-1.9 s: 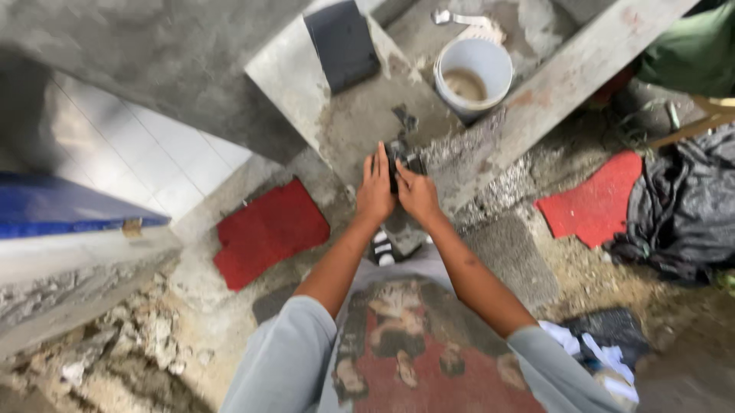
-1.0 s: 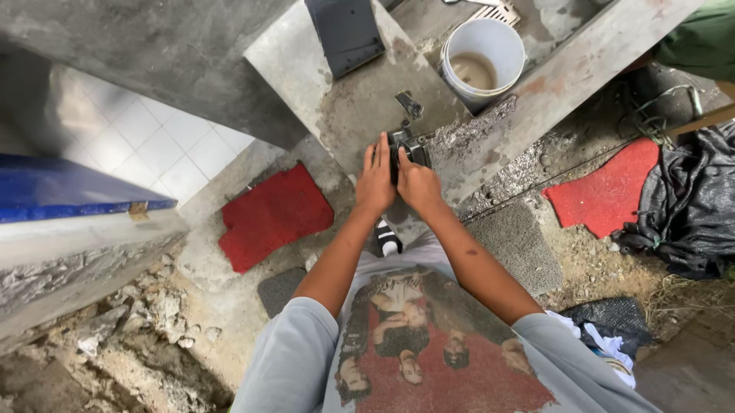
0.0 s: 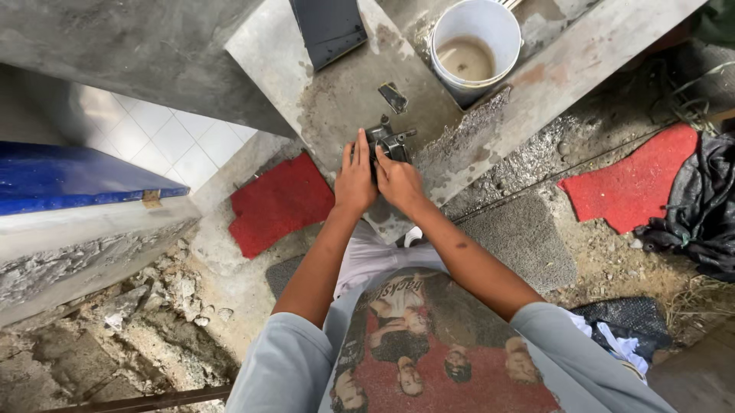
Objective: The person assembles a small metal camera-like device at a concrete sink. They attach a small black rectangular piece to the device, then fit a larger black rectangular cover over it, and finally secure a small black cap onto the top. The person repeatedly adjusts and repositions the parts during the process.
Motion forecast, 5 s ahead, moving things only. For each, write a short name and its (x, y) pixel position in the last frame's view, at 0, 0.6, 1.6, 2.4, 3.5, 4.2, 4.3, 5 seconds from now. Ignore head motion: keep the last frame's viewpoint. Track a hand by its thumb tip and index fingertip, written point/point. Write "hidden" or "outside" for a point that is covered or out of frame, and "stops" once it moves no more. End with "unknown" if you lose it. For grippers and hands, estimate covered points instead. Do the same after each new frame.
dark metal device housing: (388, 150) (386, 147) (414, 154) (409, 153) (413, 155) (412, 165) stops
small folded black sandpaper piece: hidden hidden hidden hidden (477, 54) (422, 102) (412, 112) (480, 52)
left hand: (375, 169)/(358, 131) (374, 165)/(354, 127) (391, 132)/(387, 129) (383, 131)/(385, 126) (429, 148)/(390, 125) (400, 135)/(394, 113) (398, 131)/(395, 113) (403, 144)/(386, 127)
right hand: (377, 167)/(377, 148) (376, 167)/(374, 148) (408, 186)/(416, 156) (400, 186)/(411, 152) (471, 59)/(472, 50) (426, 96)/(420, 99) (412, 111)/(405, 111) (476, 52)/(470, 46)

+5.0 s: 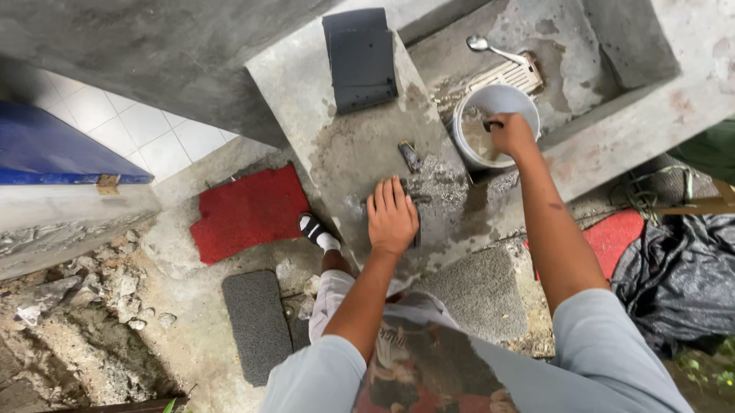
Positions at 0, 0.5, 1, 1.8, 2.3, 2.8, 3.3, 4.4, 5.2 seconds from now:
dark metal device housing: (413, 220) (410, 209) (407, 216) (415, 213) (414, 213) (401, 214) (395, 198) stops
small folded black sandpaper piece: (491, 124) (476, 143) (417, 173) (490, 123) (485, 140) (416, 163) hidden hidden hidden
left hand: (407, 198)/(393, 177) (406, 200)/(394, 180) (410, 179)/(400, 161) (410, 190)/(398, 175) (409, 190)/(398, 176) (416, 178)/(407, 170) (407, 223)/(382, 167) (400, 229)/(381, 163) (399, 235)/(379, 163)
right hand: (488, 123)/(483, 115) (459, 135)/(455, 141) (420, 169)/(412, 168) (484, 120)/(479, 113) (476, 134)/(471, 133) (421, 168)/(410, 162) (412, 217)/(402, 195) (396, 206)/(407, 177) (404, 209)/(403, 182)

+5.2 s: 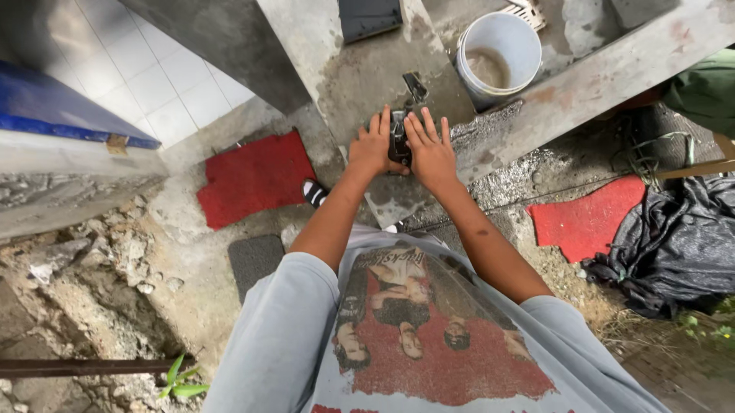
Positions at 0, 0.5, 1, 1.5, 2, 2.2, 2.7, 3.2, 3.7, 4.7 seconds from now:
left hand: (404, 177)/(385, 104) (389, 184)/(380, 106) (388, 185)/(377, 108) (388, 184)/(379, 107) (390, 180)/(379, 105) (391, 179)/(373, 104) (390, 165)/(363, 105) (398, 175)/(368, 107) (402, 175)/(372, 108) (344, 190)/(330, 175)
right hand: (408, 148)/(408, 120) (397, 172)/(411, 142) (393, 178)/(408, 147) (396, 167)/(411, 137) (395, 153)/(412, 123) (397, 174)/(412, 144) (390, 155)/(422, 131) (402, 146)/(422, 127) (405, 153)/(430, 130) (388, 168)/(398, 136)

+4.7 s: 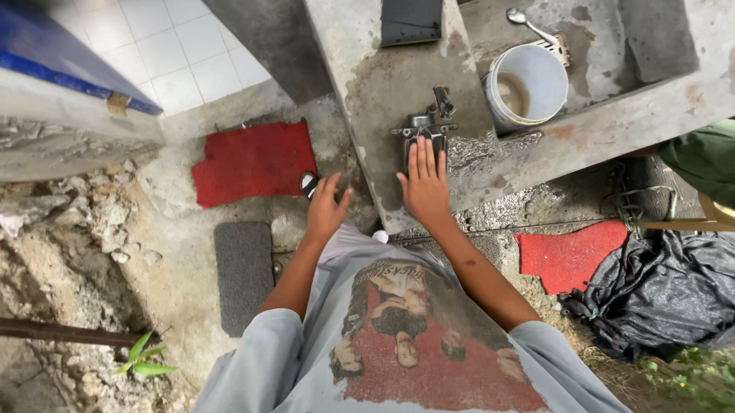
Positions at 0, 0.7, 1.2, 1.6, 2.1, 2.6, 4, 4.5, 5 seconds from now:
dark metal device housing: (424, 139) (422, 137) (422, 137) (419, 150) (438, 164) (442, 164) (426, 150) (424, 158) (420, 149)
small folded black sandpaper piece: hidden (424, 162) (410, 172) (383, 181) hidden hidden hidden hidden hidden
left hand: (351, 190)/(339, 173) (380, 188)/(380, 181) (410, 179)/(417, 176) (382, 182)/(388, 176) (414, 169)/(415, 151) (428, 176)/(426, 150) (413, 186)/(419, 161) (410, 186)/(418, 160) (413, 161)/(420, 135)
right hand: (399, 175)/(415, 146) (423, 169)/(421, 157) (427, 171)/(425, 168) (419, 122)/(423, 108) (458, 133)/(461, 134) (460, 137)/(459, 137) (446, 128)/(446, 134) (446, 130)/(445, 135) (437, 106)/(441, 118)

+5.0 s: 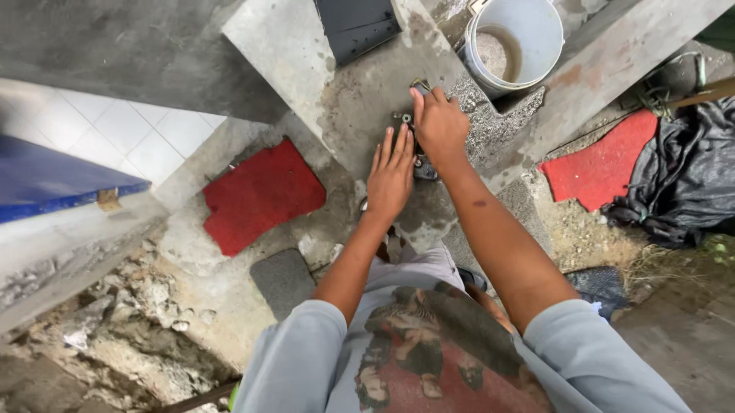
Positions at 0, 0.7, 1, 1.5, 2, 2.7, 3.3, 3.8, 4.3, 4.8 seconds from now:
dark metal device housing: (418, 147) (426, 140) (432, 141) (427, 145) (429, 142) (429, 142) (427, 141) (419, 139) stops
left hand: (415, 162)/(412, 133) (424, 173)/(429, 144) (421, 170)/(435, 144) (415, 176)/(423, 152) (422, 168)/(428, 143) (421, 169)/(427, 143) (422, 168)/(427, 141) (419, 161)/(424, 135) (421, 164)/(423, 138) (417, 158)/(420, 132)
right hand: (420, 96)/(428, 105) (444, 97)/(446, 104) (454, 100)/(451, 105) (440, 100)/(444, 100) (444, 101)/(441, 100) (445, 103)/(441, 97) (444, 103)/(441, 98) (436, 102)/(435, 99) stops

